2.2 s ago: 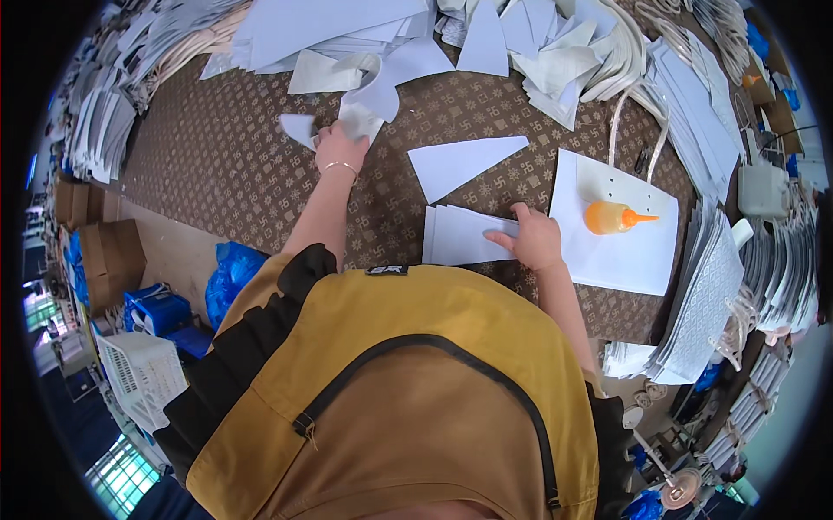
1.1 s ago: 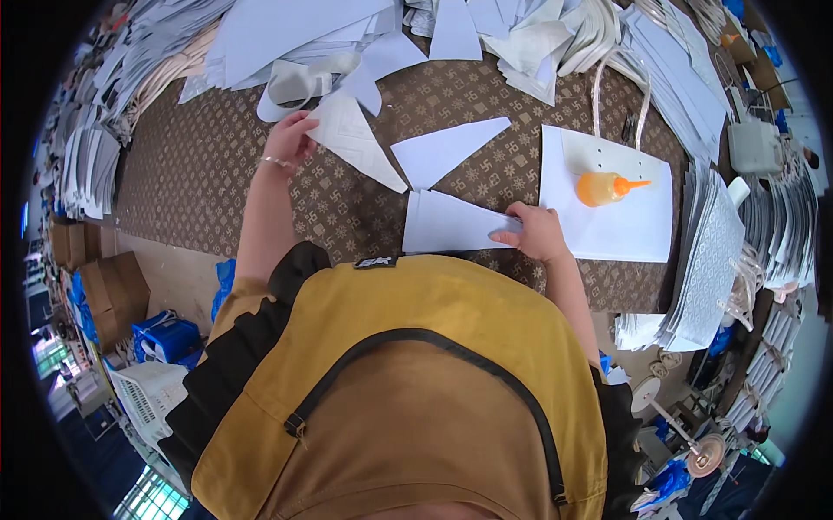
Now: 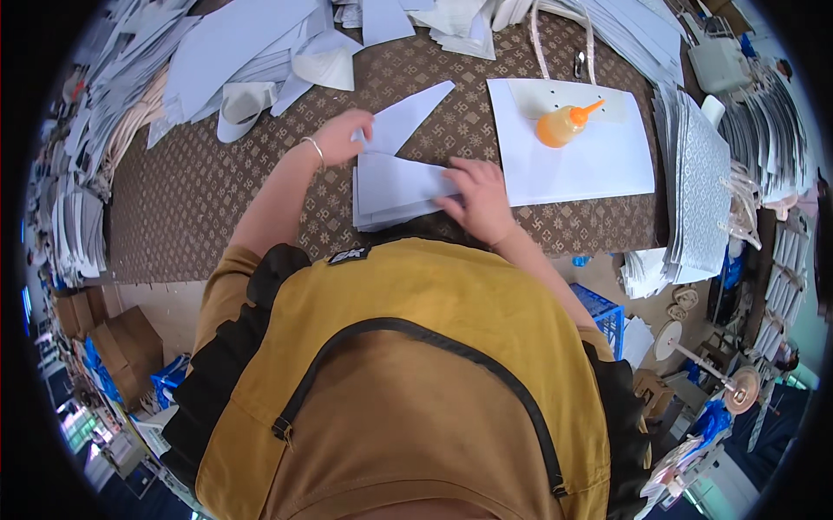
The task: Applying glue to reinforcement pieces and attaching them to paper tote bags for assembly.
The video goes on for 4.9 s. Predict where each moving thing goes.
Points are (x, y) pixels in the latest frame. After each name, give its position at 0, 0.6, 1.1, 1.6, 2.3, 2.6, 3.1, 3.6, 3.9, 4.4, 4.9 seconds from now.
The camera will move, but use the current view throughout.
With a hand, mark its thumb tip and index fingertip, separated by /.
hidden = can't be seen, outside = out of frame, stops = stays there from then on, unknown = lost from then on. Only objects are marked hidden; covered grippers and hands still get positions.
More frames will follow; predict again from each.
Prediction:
glue bottle with orange nozzle: (561, 126) (561, 126) (561, 126) (561, 126) (561, 126) (561, 126) (526, 120) (490, 157) (475, 169) (522, 129) (512, 110)
stack of white tapered pieces: (401, 198) (408, 189) (411, 199) (412, 191) (410, 166) (402, 147) (381, 159) (381, 159) (381, 159) (402, 149) (404, 152)
white tapered reinforcement piece: (401, 120) (414, 173) hidden hidden hidden hidden hidden hidden hidden hidden hidden
left hand: (359, 140)/(365, 136) (371, 159)/(379, 148) (397, 211)/(387, 176) (383, 211)/(383, 184) (394, 187)/(388, 145) (367, 158)/(357, 152) (341, 176)/(305, 167) (481, 167)/(472, 129) (468, 185)/(473, 137) (379, 180)/(360, 145) (376, 179)/(366, 146)
right hand: (446, 198)/(450, 174) (431, 213)/(435, 194) (443, 191)/(446, 160) (437, 220)/(442, 185) (434, 194)/(441, 159) (501, 145)/(527, 132) (516, 136)/(536, 113) (512, 164)/(503, 145) (509, 167)/(484, 161) (528, 127)/(561, 121) (509, 104)/(548, 94)

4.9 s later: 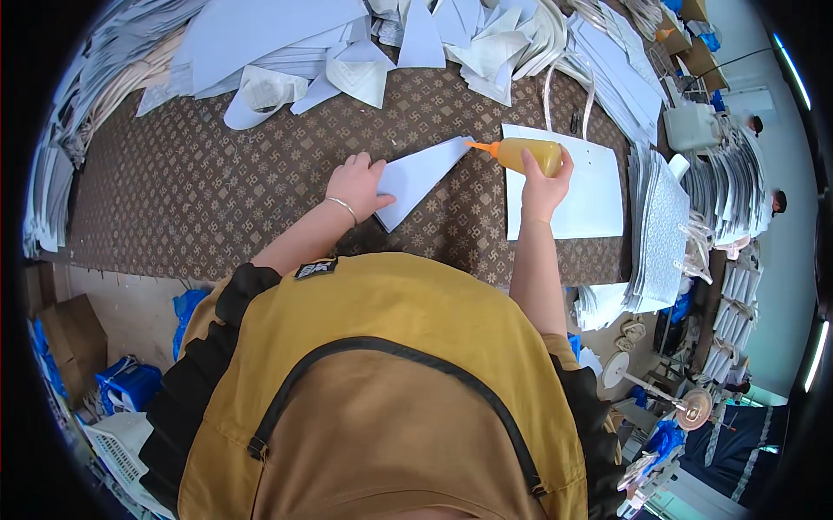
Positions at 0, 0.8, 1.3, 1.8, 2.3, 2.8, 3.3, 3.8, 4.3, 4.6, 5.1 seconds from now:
glue bottle with orange nozzle: (526, 156) (534, 157) (525, 163) (516, 169) (443, 203) (449, 197) (495, 176) (523, 168) (467, 196) (526, 177) (472, 185)
white tapered reinforcement piece: hidden hidden hidden hidden (409, 176) (409, 176) (409, 176) (408, 177) (397, 179) (256, 194) (254, 194)
left hand: (387, 198)/(382, 165) (384, 197)/(380, 164) (384, 197)/(379, 164) (379, 193)/(377, 165) (370, 185)/(372, 166) (367, 186)/(371, 166) (367, 186)/(364, 170) (368, 185)/(365, 170) (354, 188)/(356, 180) (218, 213)/(216, 208) (365, 194)/(358, 180)

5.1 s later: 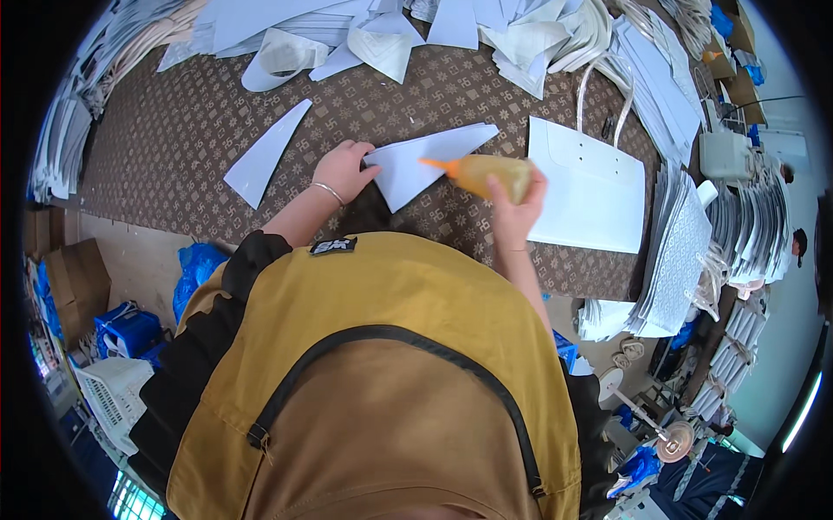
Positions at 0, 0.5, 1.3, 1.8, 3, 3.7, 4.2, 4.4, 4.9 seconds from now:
glue bottle with orange nozzle: (489, 175) (524, 168) (440, 193) (548, 179) (473, 186) (485, 193) (514, 215) (511, 212) (555, 190)
white tapered reinforcement piece: (420, 161) (420, 161) (416, 158) (201, 157) stops
white tapered reinforcement piece: hidden hidden hidden hidden (423, 159) (426, 159) (229, 111) (179, 149) (168, 145)
left hand: (377, 170)/(372, 154) (376, 167)/(370, 154) (364, 164)/(365, 154) (169, 187)/(161, 183) (377, 168)/(377, 148) (381, 163)/(381, 149) (191, 137)/(192, 130) (159, 176)/(157, 175) (383, 166)/(381, 144)
right hand: (491, 178)/(527, 163) (529, 166)/(564, 162) (448, 197)/(476, 172) (561, 182)/(577, 181) (474, 190)/(507, 171) (497, 194)/(526, 184) (529, 220)/(547, 209) (523, 216)/(541, 208) (566, 192)/(582, 197)

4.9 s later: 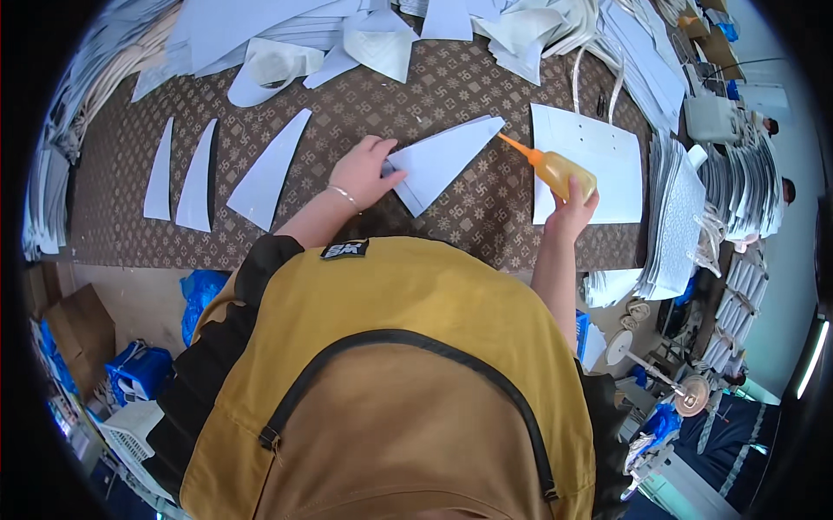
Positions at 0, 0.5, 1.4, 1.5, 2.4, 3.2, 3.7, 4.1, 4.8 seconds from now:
glue bottle with orange nozzle: (562, 174) (528, 167) (524, 170) (481, 188) (523, 194) (558, 168) (491, 180) (521, 160) (460, 191)
white tapered reinforcement piece: (440, 160) (440, 160) (440, 160) (440, 160) (170, 133) (130, 183) stops
left hand: (395, 171)/(389, 148) (400, 176)/(395, 152) (395, 165)/(394, 153) (396, 166)/(394, 155) (141, 162)/(140, 152) (397, 182)/(394, 159) (390, 182)/(384, 161) (387, 178)/(380, 158) (367, 172)/(365, 160)
right hand: (574, 177)/(587, 179) (534, 165)/(557, 158) (532, 169)/(558, 161) (499, 184)/(526, 168) (540, 198)/(550, 186) (570, 169)/(587, 173) (508, 176)/(533, 164) (525, 161)/(550, 149) (468, 190)/(493, 164)

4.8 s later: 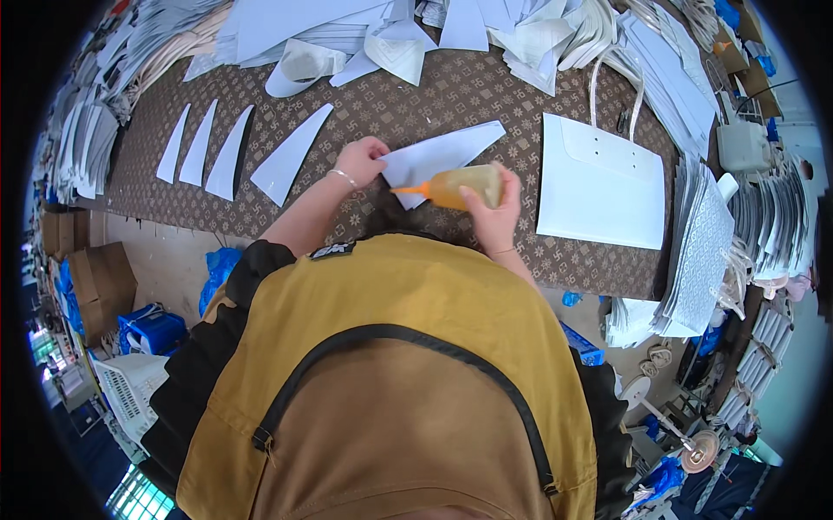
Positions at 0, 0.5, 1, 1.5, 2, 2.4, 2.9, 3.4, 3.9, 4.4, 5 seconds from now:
glue bottle with orange nozzle: (462, 188) (567, 159) (481, 177) (466, 185) (469, 193) (530, 192) (551, 186) (557, 169) (543, 161) (541, 167) (542, 169)
white tapered reinforcement piece: (433, 157) (350, 142) (334, 161) stops
white tapered reinforcement piece: hidden (442, 156) (442, 156) (442, 156) (442, 156) (235, 33) (259, 13) (274, 16) stops
white tapered reinforcement piece: hidden hidden hidden hidden hidden hidden hidden (444, 164) (444, 164) (441, 164) (421, 101)
left hand: (382, 165)/(383, 154) (352, 165)/(349, 152) (400, 172)/(398, 154) (396, 169)/(396, 154) (388, 157)/(388, 148) (233, 74)/(224, 73) (254, 46)/(247, 49) (402, 174)/(402, 158) (399, 168)/(397, 156) (396, 168)/(394, 155) (383, 105)/(380, 93)
right hand: (468, 188)/(497, 166) (575, 159)/(597, 161) (478, 180)/(514, 161) (475, 186)/(508, 167) (474, 197)/(500, 177) (537, 195)/(563, 185) (558, 191)/(583, 190) (562, 167)/(586, 168) (535, 163)/(565, 156) (544, 166)/(571, 163) (548, 169)/(570, 163)

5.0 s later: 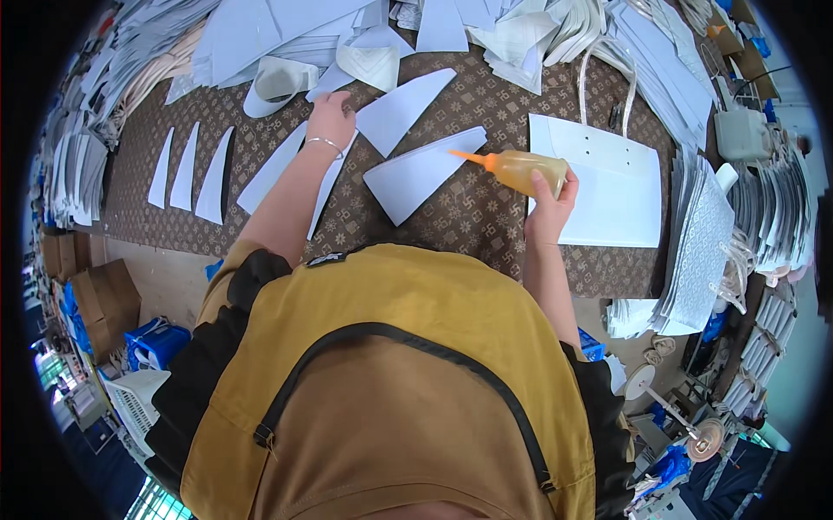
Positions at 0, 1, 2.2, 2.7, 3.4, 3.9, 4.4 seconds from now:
glue bottle with orange nozzle: (527, 173) (531, 168) (530, 186) (546, 163) (518, 173) (502, 182) (521, 192)
white tapered reinforcement piece: (416, 178) (416, 178) (386, 41) (403, 48) stops
left hand: (359, 117)/(356, 105) (379, 186)/(374, 170) (352, 60)/(349, 56) (379, 186)/(375, 172) stops
right hand: (534, 173)/(558, 164) (533, 167)/(565, 161) (539, 189)/(564, 178) (550, 164)/(577, 159) (520, 171)/(551, 161) (505, 183)/(536, 172) (528, 193)/(553, 182)

